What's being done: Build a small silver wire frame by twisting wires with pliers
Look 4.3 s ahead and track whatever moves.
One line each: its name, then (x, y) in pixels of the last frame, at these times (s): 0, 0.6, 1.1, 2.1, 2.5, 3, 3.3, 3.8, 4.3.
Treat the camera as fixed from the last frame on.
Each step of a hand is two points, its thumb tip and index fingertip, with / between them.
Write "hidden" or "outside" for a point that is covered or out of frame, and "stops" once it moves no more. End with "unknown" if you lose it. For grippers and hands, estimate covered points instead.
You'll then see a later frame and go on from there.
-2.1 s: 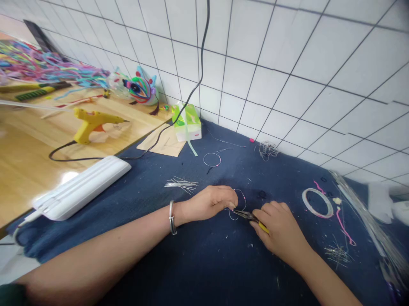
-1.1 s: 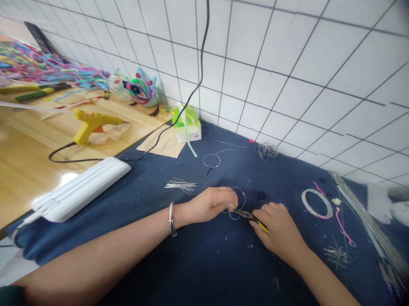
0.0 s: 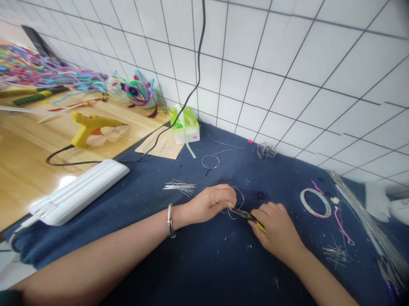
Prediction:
yellow-handled pliers: (251, 218) (250, 217) (251, 217) (251, 218) (251, 218) (250, 219) (256, 211) (244, 201) (256, 190)
left hand: (234, 203)/(235, 210) (233, 204)/(236, 211) (234, 204)/(237, 209) (233, 205)/(235, 211) (233, 206)/(235, 212) (233, 206)/(235, 211) (233, 200)/(235, 205) (236, 207)/(240, 210) (238, 216)/(242, 209)
right hand: (254, 221)/(253, 220) (255, 221)/(253, 218) (255, 220)/(253, 218) (253, 221)/(252, 219) (253, 221)/(251, 219) (254, 223)/(252, 220) (258, 217)/(255, 212) (238, 210)/(237, 199) (248, 200)/(249, 195)

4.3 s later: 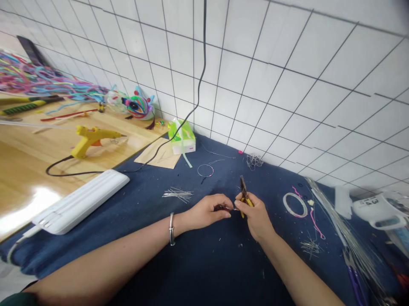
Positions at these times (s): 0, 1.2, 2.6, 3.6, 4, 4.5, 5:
yellow-handled pliers: (244, 194) (250, 196) (250, 199) (242, 209) (238, 209) stops
silver wire loop frame: (229, 209) (231, 207) (220, 208) (227, 210) (231, 210) (232, 204) (231, 203)
left hand: (230, 215)/(233, 210) (230, 209)/(231, 212) (226, 201)/(224, 207) (228, 207)/(229, 208) (230, 211)/(231, 209) (226, 212)/(232, 216) (224, 212)/(231, 217)
right hand: (238, 202)/(239, 198) (239, 202)/(241, 199) (245, 201)/(243, 198) (238, 213)/(235, 199) (244, 205)/(238, 205) (245, 205)/(240, 206) (242, 208)/(237, 207)

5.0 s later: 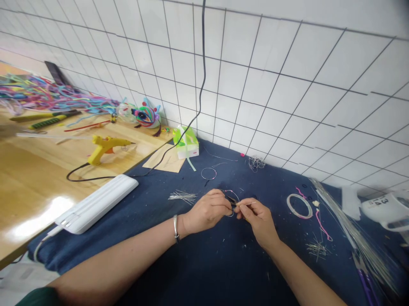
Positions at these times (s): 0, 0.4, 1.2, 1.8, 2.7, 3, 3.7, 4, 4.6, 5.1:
yellow-handled pliers: (236, 207) (236, 207) (236, 207) (236, 207) (241, 207) (242, 211) stops
silver wire loop frame: (232, 203) (232, 206) (226, 219) (228, 222) (225, 216) stops
left hand: (226, 211)/(233, 216) (229, 213)/(233, 216) (231, 208)/(234, 209) (233, 213)/(238, 214) (226, 202)/(233, 200) (226, 201)/(233, 199) (226, 201)/(234, 200) (227, 204)/(234, 204) stops
right hand: (243, 207)/(239, 206) (242, 206)/(239, 207) (241, 204)/(239, 209) (238, 205)/(236, 211) (245, 217)/(247, 197) (247, 216)/(246, 206) (248, 220)/(241, 219) (247, 223)/(240, 222) stops

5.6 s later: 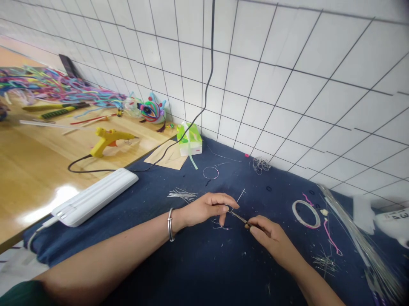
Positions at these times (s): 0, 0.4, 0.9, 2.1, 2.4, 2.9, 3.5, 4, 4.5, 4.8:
left hand: (229, 209)/(239, 209) (228, 200)/(238, 198) (230, 204)/(241, 199) (230, 208)/(240, 206) (230, 208)/(239, 208) (229, 208)/(239, 207) (230, 211)/(240, 213) (230, 213)/(241, 215) (231, 213)/(242, 215) (230, 211)/(241, 212)
right hand: (252, 227)/(248, 230) (253, 233)/(250, 223) (255, 233)/(253, 220) (256, 226)/(250, 221) (251, 227)/(246, 225) (252, 227)/(248, 227) (251, 231)/(246, 231) stops

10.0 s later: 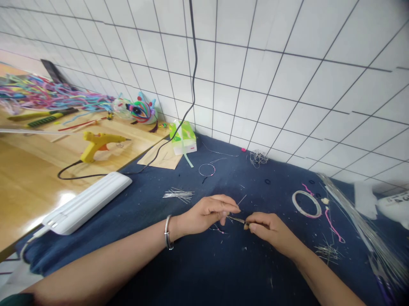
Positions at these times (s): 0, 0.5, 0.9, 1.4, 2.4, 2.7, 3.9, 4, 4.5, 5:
yellow-handled pliers: (245, 223) (249, 218) (251, 215) (251, 222) (238, 228) stops
silver wire loop frame: (223, 223) (227, 216) (233, 216) (233, 222) (231, 229) (233, 232) (229, 231) (228, 231) (232, 232) (229, 225)
left hand: (228, 214)/(241, 213) (226, 213)/(240, 207) (227, 219)/(242, 210) (230, 223)/(244, 217) (227, 231)/(236, 224) (227, 232)/(231, 228) (225, 228)/(224, 232) (225, 229)/(223, 233) (226, 232)/(232, 226) (227, 229)/(229, 222)
right hand: (250, 226)/(245, 230) (253, 221)/(248, 222) (252, 219)/(248, 208) (247, 229)/(243, 211) (251, 220)/(246, 215) (252, 224)/(245, 216) (240, 236)/(234, 228) (240, 235)/(234, 227) (245, 229)/(240, 222) (239, 222)/(235, 216)

